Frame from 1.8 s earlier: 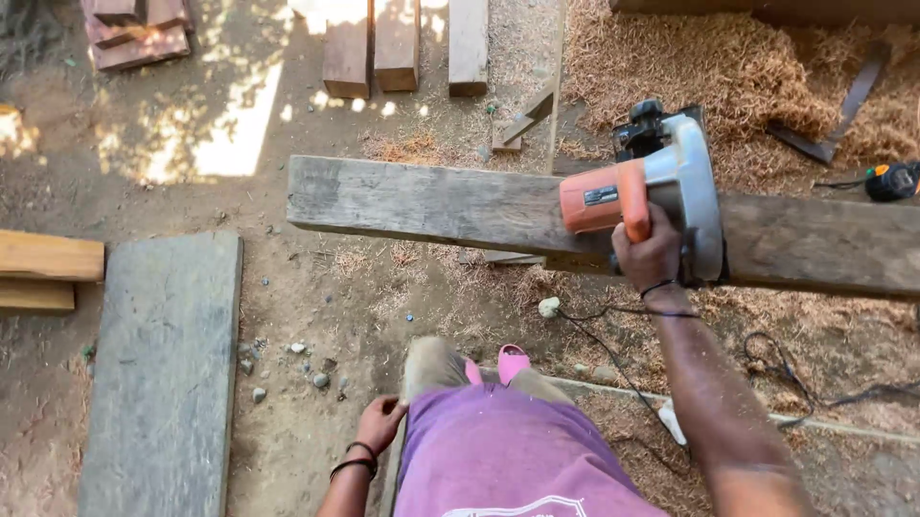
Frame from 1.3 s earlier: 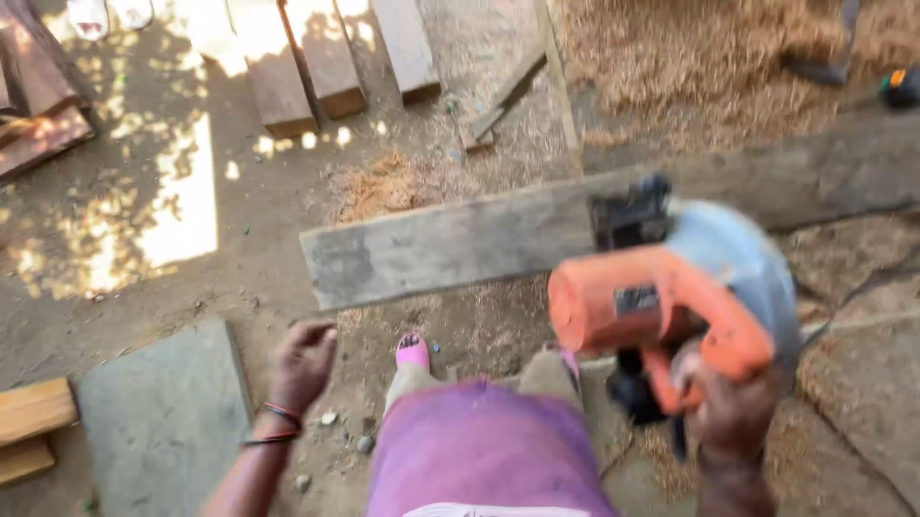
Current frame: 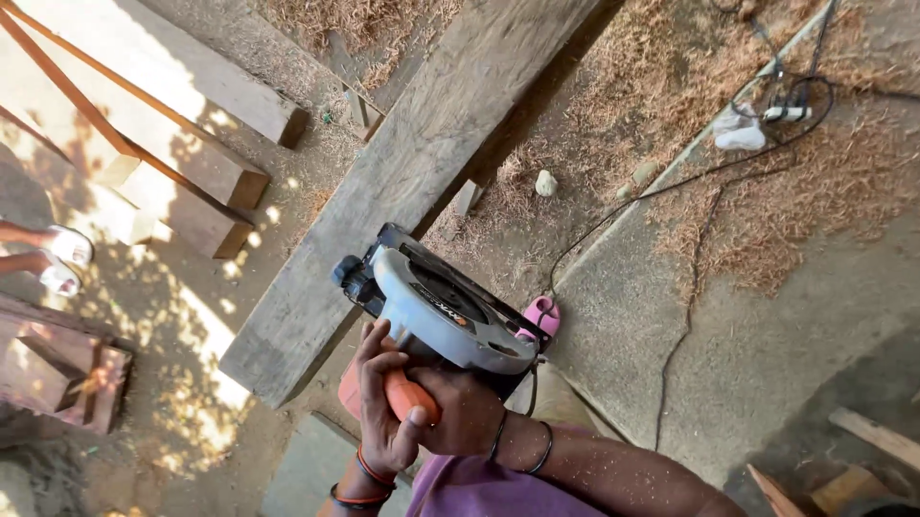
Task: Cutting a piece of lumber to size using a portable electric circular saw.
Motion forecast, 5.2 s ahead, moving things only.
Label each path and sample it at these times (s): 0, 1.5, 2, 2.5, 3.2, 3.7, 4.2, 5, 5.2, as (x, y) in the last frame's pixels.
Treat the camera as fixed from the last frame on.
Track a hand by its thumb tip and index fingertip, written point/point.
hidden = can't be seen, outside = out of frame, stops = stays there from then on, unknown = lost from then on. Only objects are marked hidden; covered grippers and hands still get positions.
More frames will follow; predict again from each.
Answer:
orange and grey circular saw: (428, 330) (441, 324) (444, 323) (414, 308) (410, 320) (444, 319) (440, 320) (434, 315) (428, 308)
left hand: (425, 406)/(404, 354) (382, 372)/(400, 368) (396, 362)/(396, 357) (520, 355)/(508, 334) (539, 461)/(558, 408) (391, 399)/(410, 373) (385, 400)/(407, 374) (382, 415)/(416, 382) (530, 422)/(547, 363)
right hand: (404, 414)/(405, 379) (393, 426)/(393, 364) (385, 416)/(382, 350) (418, 412)/(400, 386) (409, 428)/(390, 388) (396, 423)/(391, 348) (389, 423)/(379, 351) (391, 420)/(384, 349) (384, 424)/(376, 355)

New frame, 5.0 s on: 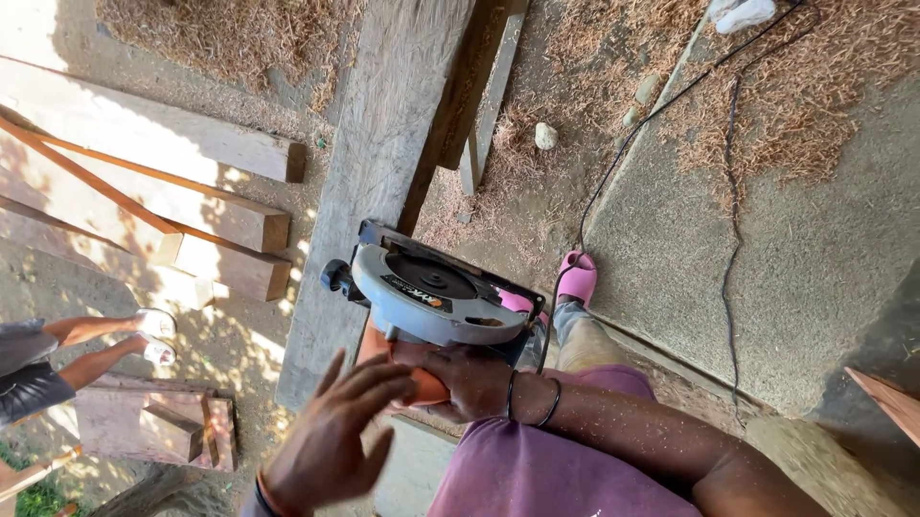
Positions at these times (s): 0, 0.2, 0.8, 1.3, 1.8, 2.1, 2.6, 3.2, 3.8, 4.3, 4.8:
orange and grey circular saw: (424, 309) (418, 303) (416, 302) (413, 303) (410, 301) (409, 298) (407, 298) (402, 295) (398, 293) (395, 292) (392, 289)
left hand: (391, 415)/(414, 377) (528, 390)/(531, 329) (512, 329)/(499, 293) (505, 329)/(494, 292) (500, 327)/(490, 292) (498, 327)/(488, 289) (494, 325)/(483, 290) (485, 324)/(475, 287) (478, 323)/(468, 288) (473, 324)/(464, 288) (466, 320)/(460, 284)
right hand: (407, 417)/(384, 354) (403, 421)/(380, 360) (477, 381)/(457, 340) (483, 403)/(463, 364) (491, 420)/(469, 384) (494, 422)/(472, 388) (498, 423)/(475, 391) (502, 435)/(477, 405) (505, 427)/(481, 400) (504, 421)/(479, 398) (503, 415)/(477, 394)

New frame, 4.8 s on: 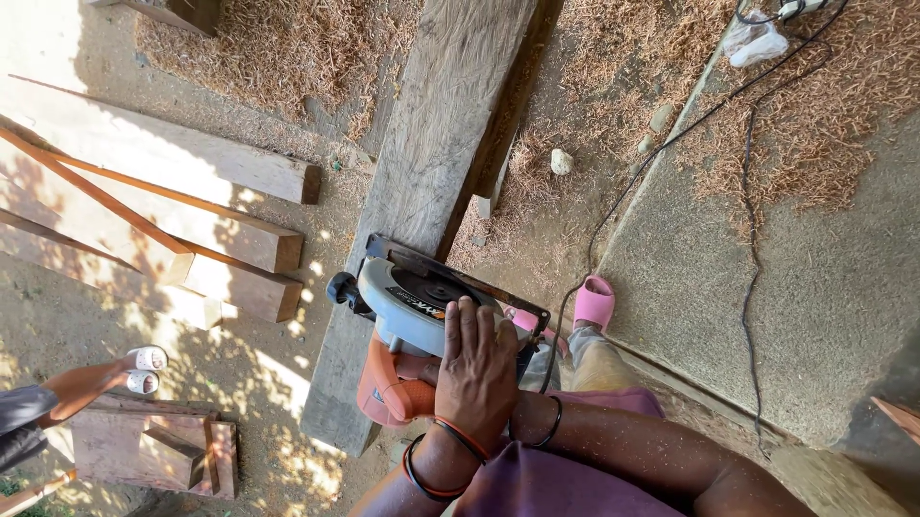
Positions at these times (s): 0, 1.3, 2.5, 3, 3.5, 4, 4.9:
left hand: (505, 354)/(498, 317) (490, 368)/(469, 314) (407, 418)/(351, 357) (402, 415)/(342, 367) (402, 415)/(338, 369) (394, 410)/(347, 363) (392, 409)/(346, 363)
right hand: (530, 449)/(502, 426) (446, 412)/(427, 385) (398, 420)/(376, 364) (387, 417)/(371, 362) (385, 426)/(366, 368) (383, 405)/(361, 359) (379, 401)/(354, 349)

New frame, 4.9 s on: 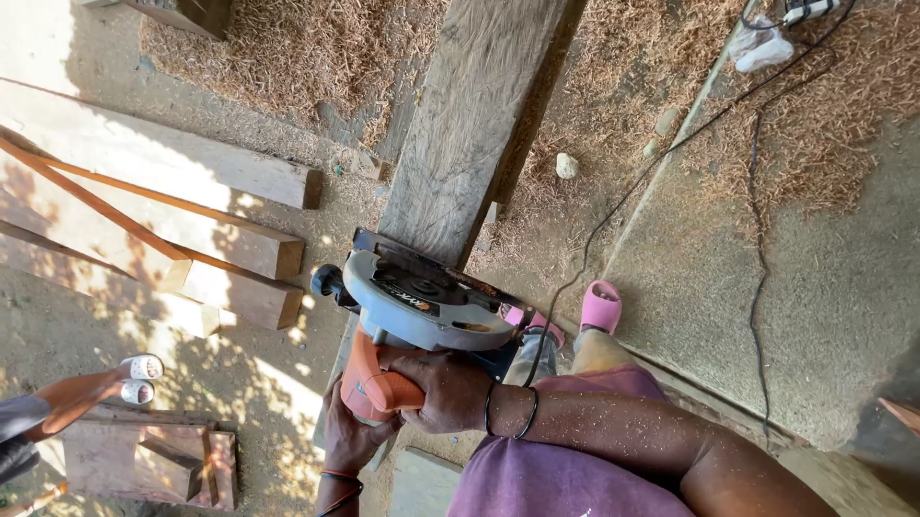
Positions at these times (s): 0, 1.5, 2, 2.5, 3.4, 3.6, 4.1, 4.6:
orange and grey circular saw: (417, 319) (406, 315) (402, 316) (398, 314) (391, 308) (388, 307) (379, 302) (366, 292)
left hand: (404, 417)/(355, 372) (395, 413)/(350, 373) (393, 411)/(348, 371) (391, 411)/(345, 362) (381, 404)/(342, 365) (378, 402)/(340, 363) (370, 396)/(332, 359) (355, 387)/(319, 350)
right hand: (397, 411)/(371, 357) (371, 422)/(357, 354) (370, 421)/(353, 353) (365, 420)/(351, 350) (369, 392)/(337, 342) (363, 394)/(332, 342) (360, 387)/(325, 336) (341, 377)/(310, 325)

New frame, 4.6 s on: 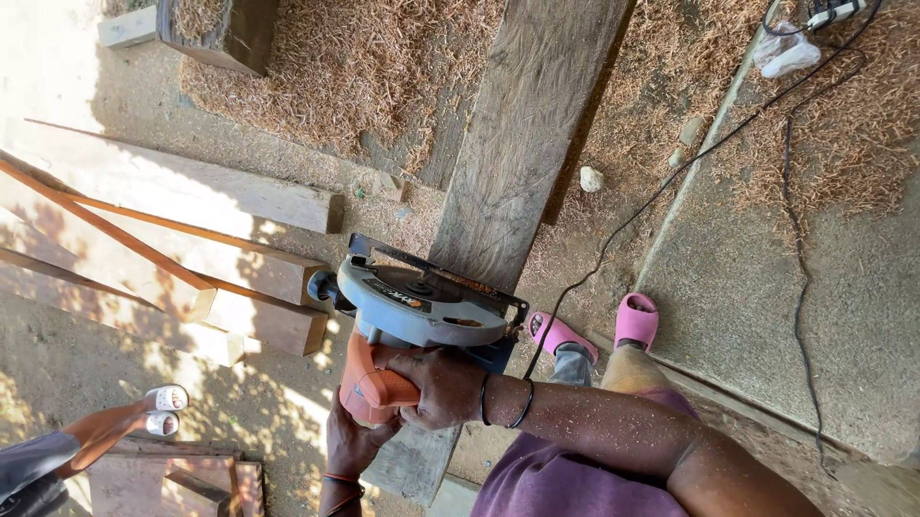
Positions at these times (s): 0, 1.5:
orange and grey circular saw: (414, 319) (536, 316)
left hand: (404, 417)/(364, 379) (350, 473)/(361, 469)
right hand: (401, 411)/(367, 357) (580, 404)/(563, 356)

